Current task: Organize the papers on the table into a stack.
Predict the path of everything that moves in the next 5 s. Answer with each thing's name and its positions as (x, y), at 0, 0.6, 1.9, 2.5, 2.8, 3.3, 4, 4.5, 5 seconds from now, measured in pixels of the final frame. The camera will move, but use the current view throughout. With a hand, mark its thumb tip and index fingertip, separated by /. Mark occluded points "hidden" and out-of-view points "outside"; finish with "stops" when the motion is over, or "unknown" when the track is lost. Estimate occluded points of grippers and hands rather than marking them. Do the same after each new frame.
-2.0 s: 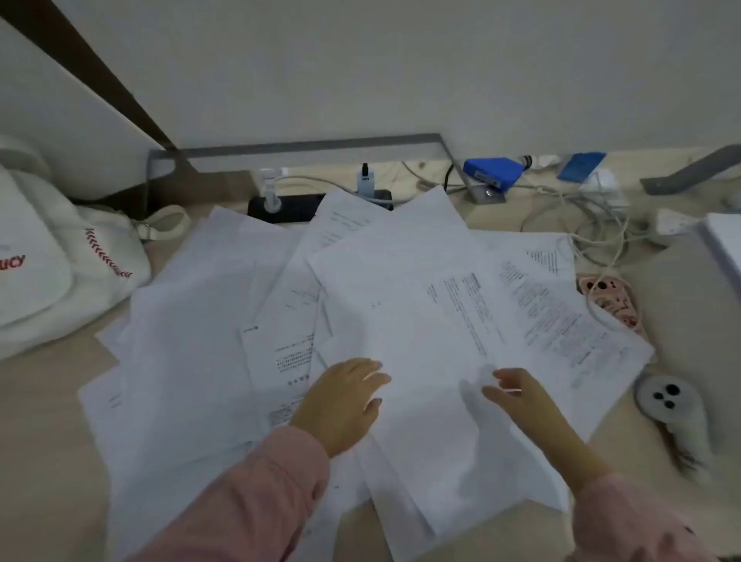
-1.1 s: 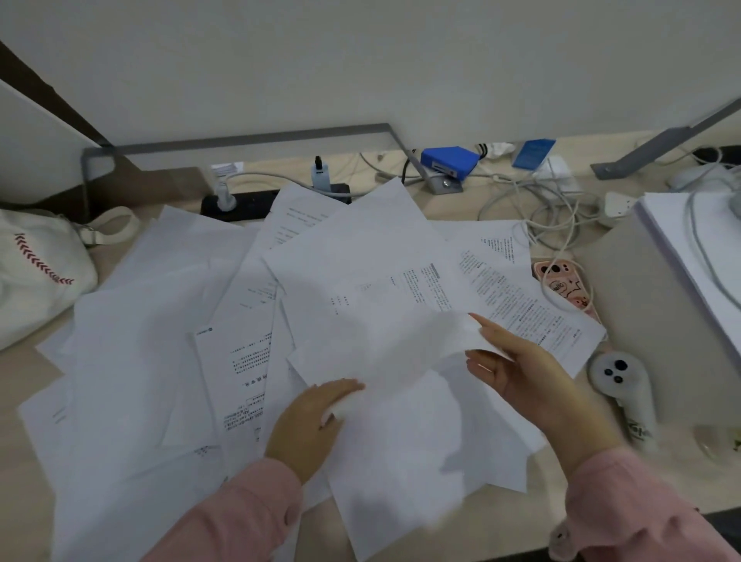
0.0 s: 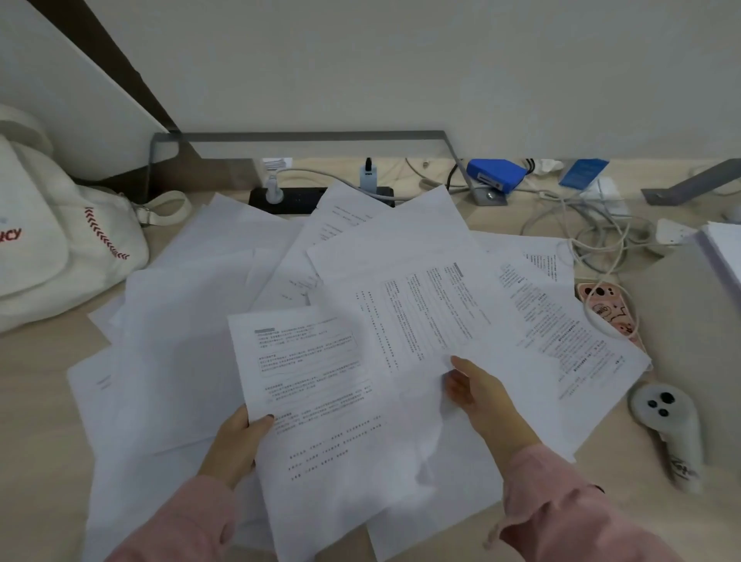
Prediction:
stack of printed papers with boxed text: (326, 423) (301, 423) (344, 409) (359, 425) (364, 422) (350, 422) (353, 417) stops
printed sheet with boxed text: (411, 324) (410, 270) (344, 403) (360, 420) (364, 417) (350, 416) (353, 412) stops
pair of printed sheets: (469, 452) (469, 452) (487, 428) (526, 387) (700, 202) (434, 336) (474, 311) (466, 333) (464, 322)
left hand: (274, 413)/(278, 394) (253, 408)/(262, 396) (283, 398)/(286, 383) (303, 430)/(296, 414) (302, 427)/(296, 411) (294, 415)/(290, 394) (300, 406)/(292, 394) (301, 404)/(299, 390) (300, 409)/(299, 398)
right hand: (447, 360)/(449, 367) (463, 261)/(433, 245) (519, 417)/(575, 407) (581, 349)/(586, 345) (724, 254)/(708, 251) (462, 420)/(443, 406) (542, 326)/(525, 304) (442, 445)/(454, 401) (449, 416)/(449, 389)

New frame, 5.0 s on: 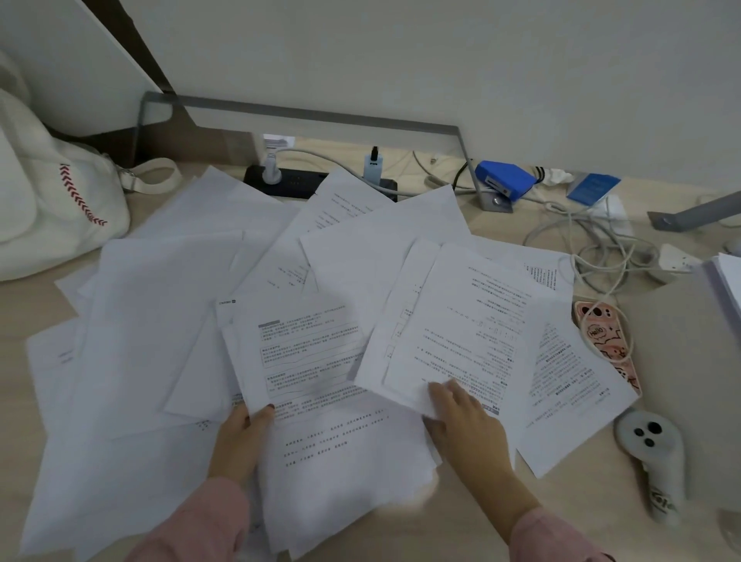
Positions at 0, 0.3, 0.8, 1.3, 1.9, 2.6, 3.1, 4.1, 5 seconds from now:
stack of printed papers with boxed text: (330, 417) (327, 416) (324, 398) (328, 418) (371, 420) (378, 420) (368, 420) (369, 414) (367, 478)
pair of printed sheets: (457, 330) (420, 379) (320, 392) (328, 418) (371, 420) (378, 420) (368, 420) (369, 414) hidden
densely printed sheet: (567, 388) (567, 388) (567, 388) (567, 388) (542, 370) (538, 355) (539, 317) (558, 219) (397, 356)
printed sheet with table and logo: (538, 267) (538, 267) (538, 267) (538, 267) (538, 267) (538, 267) (541, 259) (534, 111) (371, 460)
left hand: (275, 405)/(276, 392) (271, 409)/(280, 396) (255, 399)/(273, 407) (278, 406)/(278, 389) (326, 393)/(319, 377) (324, 404)/(319, 391) (310, 398)/(309, 385) (308, 398)/(308, 387) (294, 374)/(316, 379)
right hand: (432, 426)/(435, 398) (420, 368)/(410, 383) (351, 328)/(354, 321) (407, 400)/(407, 388) (556, 436)/(582, 434) (518, 404)/(512, 389) (543, 341)/(547, 341) (617, 240)/(608, 247) (481, 349)/(468, 340)

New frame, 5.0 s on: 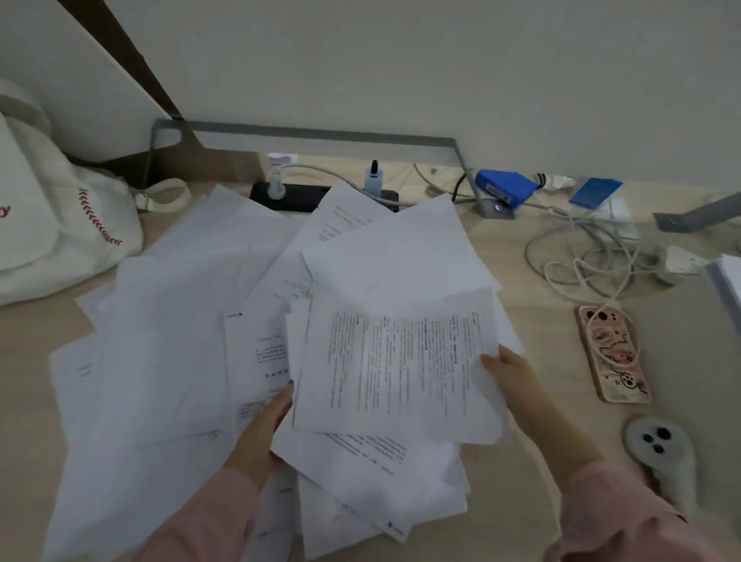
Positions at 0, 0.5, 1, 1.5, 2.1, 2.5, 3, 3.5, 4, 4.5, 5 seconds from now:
stack of printed papers with boxed text: (370, 487) (381, 490) (384, 467) (384, 465) (389, 414) (395, 411) (355, 402) (353, 404) (354, 403) (354, 426) (352, 446)
densely printed sheet: (399, 365) (386, 344) (502, 291) (423, 374) (391, 416) (393, 411) (354, 407) (353, 402) (357, 408) (355, 435) (346, 462)
printed sheet with table and logo: (376, 469) (381, 454) (377, 381) (355, 465) (365, 295) (379, 294) (349, 286) (347, 288) (350, 290) hidden hidden
printed sheet with boxed text: (507, 324) (507, 324) (507, 324) (507, 324) (507, 324) (507, 324) (459, 334) (444, 319) (485, 253) (394, 315) (365, 356)
left hand: (299, 384)/(320, 390) (314, 425)/(318, 408) (304, 425)/(317, 407) (296, 431)/(319, 411) (333, 412)/(325, 396) (348, 399)/(346, 388) (304, 387)/(304, 373) (304, 389)/(305, 376) (305, 392)/(304, 379) (304, 393)/(306, 382) (287, 381)/(296, 379)
right hand: (483, 357)/(470, 348) (482, 307)/(464, 295) (549, 341)/(550, 350) (514, 329)/(495, 328) (409, 308)/(405, 284) (447, 369)/(439, 365) (484, 298)/(511, 287) (466, 292)/(466, 301) (569, 238)/(558, 241) (405, 393)/(383, 381) (422, 414)/(412, 425)

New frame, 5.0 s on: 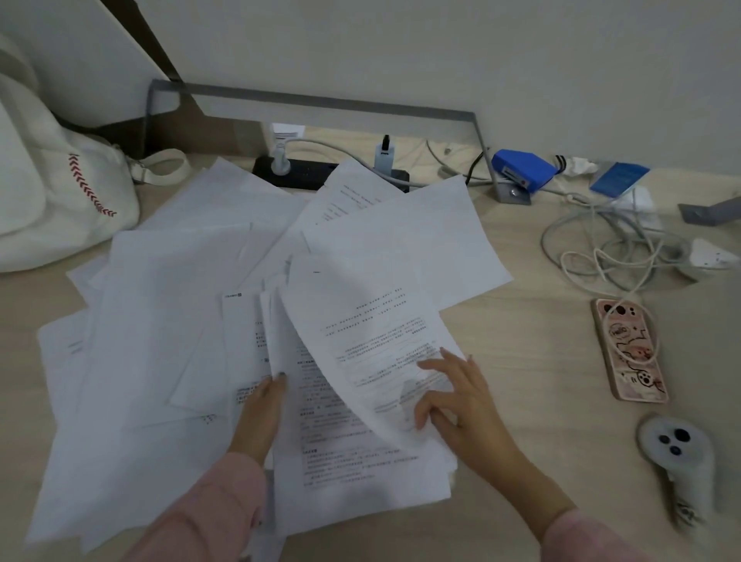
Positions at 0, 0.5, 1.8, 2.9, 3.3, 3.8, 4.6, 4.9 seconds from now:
stack of printed papers with boxed text: (353, 435) (362, 441) (359, 387) (359, 425) (356, 426) (333, 397) (363, 412) (362, 414)
densely printed sheet: (347, 452) (361, 458) hidden hidden hidden hidden hidden hidden
printed sheet with table and logo: hidden hidden (359, 267) hidden hidden (352, 276) (353, 273) (383, 269)
printed sheet with boxed text: (370, 342) (378, 342) (358, 373) (354, 428) (347, 504) (317, 387) hidden hidden
printed sheet with boxed text: (417, 243) (417, 243) (414, 242) (373, 283) (366, 368) (394, 486) (361, 417) (355, 424)
left hand: (287, 365)/(297, 363) (309, 380)/(307, 379) (294, 379)/(304, 369) (297, 369)/(301, 368) (301, 361)/(295, 368) (278, 358)/(299, 373) (312, 386)/(304, 364) (311, 386)/(317, 358)
right hand: (429, 405)/(418, 415) (461, 378)/(469, 373) (476, 260)/(502, 247) (436, 366)/(422, 364) (404, 459)/(392, 448) (371, 392)/(369, 414) (422, 375)/(430, 362) (432, 381)/(431, 380)

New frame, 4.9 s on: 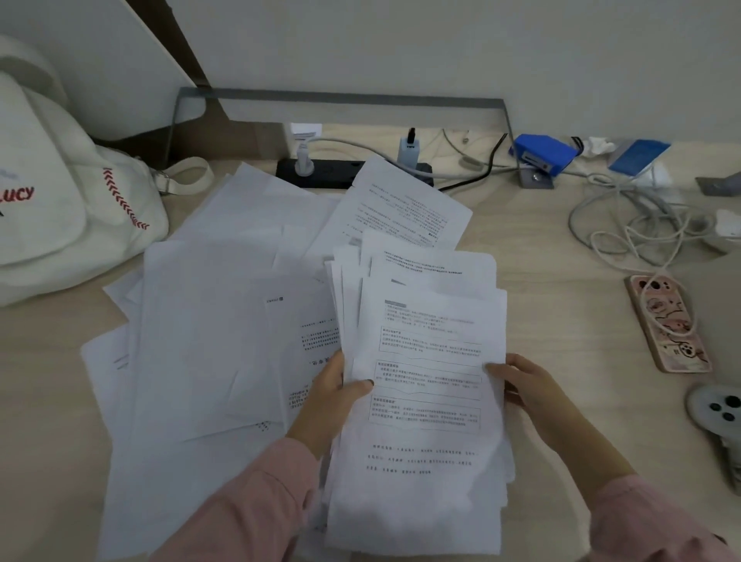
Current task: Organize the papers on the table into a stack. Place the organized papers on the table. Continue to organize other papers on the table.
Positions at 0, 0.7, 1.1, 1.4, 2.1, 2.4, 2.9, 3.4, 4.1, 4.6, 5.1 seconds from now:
stack of printed papers with boxed text: (423, 406) (428, 244) (410, 270) (415, 280) (440, 295) (445, 300) (511, 327) (574, 381) (582, 373) stops
printed sheet with table and logo: (428, 261) (503, 136) hidden hidden hidden hidden hidden hidden hidden hidden hidden
printed sheet with boxed text: (423, 415) (413, 274) (410, 277) (415, 287) (440, 301) (445, 305) (511, 327) (574, 381) (582, 373) stops
densely printed worksheets: hidden (402, 431) (402, 431) (402, 431) (402, 431) (402, 431) (402, 431) (402, 431) (402, 431) (390, 378) (456, 332)
printed sheet with heading and logo: (301, 353) (301, 353) (301, 353) (301, 353) (301, 353) (301, 353) (301, 353) (301, 353) (301, 353) (311, 358) (286, 384)
left hand: (371, 382)/(375, 354) (326, 279)/(327, 244) (327, 286)/(327, 250) (340, 300)/(342, 267) (374, 300)/(352, 250) (353, 221)/(365, 247) (430, 314)/(433, 295) (512, 376)/(511, 350) (357, 371)/(350, 346) (311, 381)/(303, 371) (238, 366)/(241, 355)
right hand: (486, 367)/(483, 367) (502, 273)/(493, 237) (481, 280)/(477, 252) (473, 302)/(469, 273) (494, 323)/(481, 296) (493, 325)/(482, 299) (577, 311)/(562, 298) (634, 370)/(625, 357) (511, 354)/(502, 338) (441, 376)/(459, 368) (515, 346)/(509, 332)

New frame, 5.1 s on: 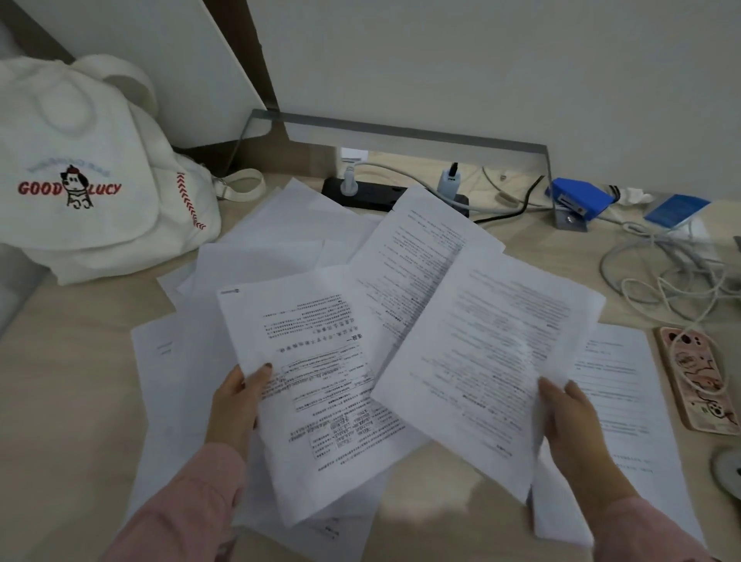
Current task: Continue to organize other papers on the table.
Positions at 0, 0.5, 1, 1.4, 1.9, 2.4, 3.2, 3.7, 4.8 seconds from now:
densely printed worksheets: (486, 359) (356, 396) (293, 350) (346, 365) (312, 384) (300, 362) (326, 371) (383, 363) (373, 399)
printed sheet with heading and logo: (318, 388) (255, 350) hidden hidden hidden hidden hidden hidden hidden
printed sheet with paragraphs: (408, 261) (408, 261) (408, 261) (408, 261) (408, 261) (421, 273) (431, 320) hidden hidden
left hand: (273, 366)/(277, 356) (275, 368)/(289, 369) (257, 372)/(251, 349) (257, 372)/(204, 348) (294, 347)/(300, 343) (250, 354)/(255, 346) (270, 370)/(270, 360) (343, 379)/(346, 370) (324, 383)/(318, 363)
right hand: (537, 381)/(532, 367) (412, 351)/(403, 356) (414, 370)/(414, 362) (425, 374)/(417, 360) (404, 303)/(398, 294) (462, 287)/(463, 289) (487, 379)/(479, 376) (414, 472)/(400, 453) (446, 433)/(410, 391)

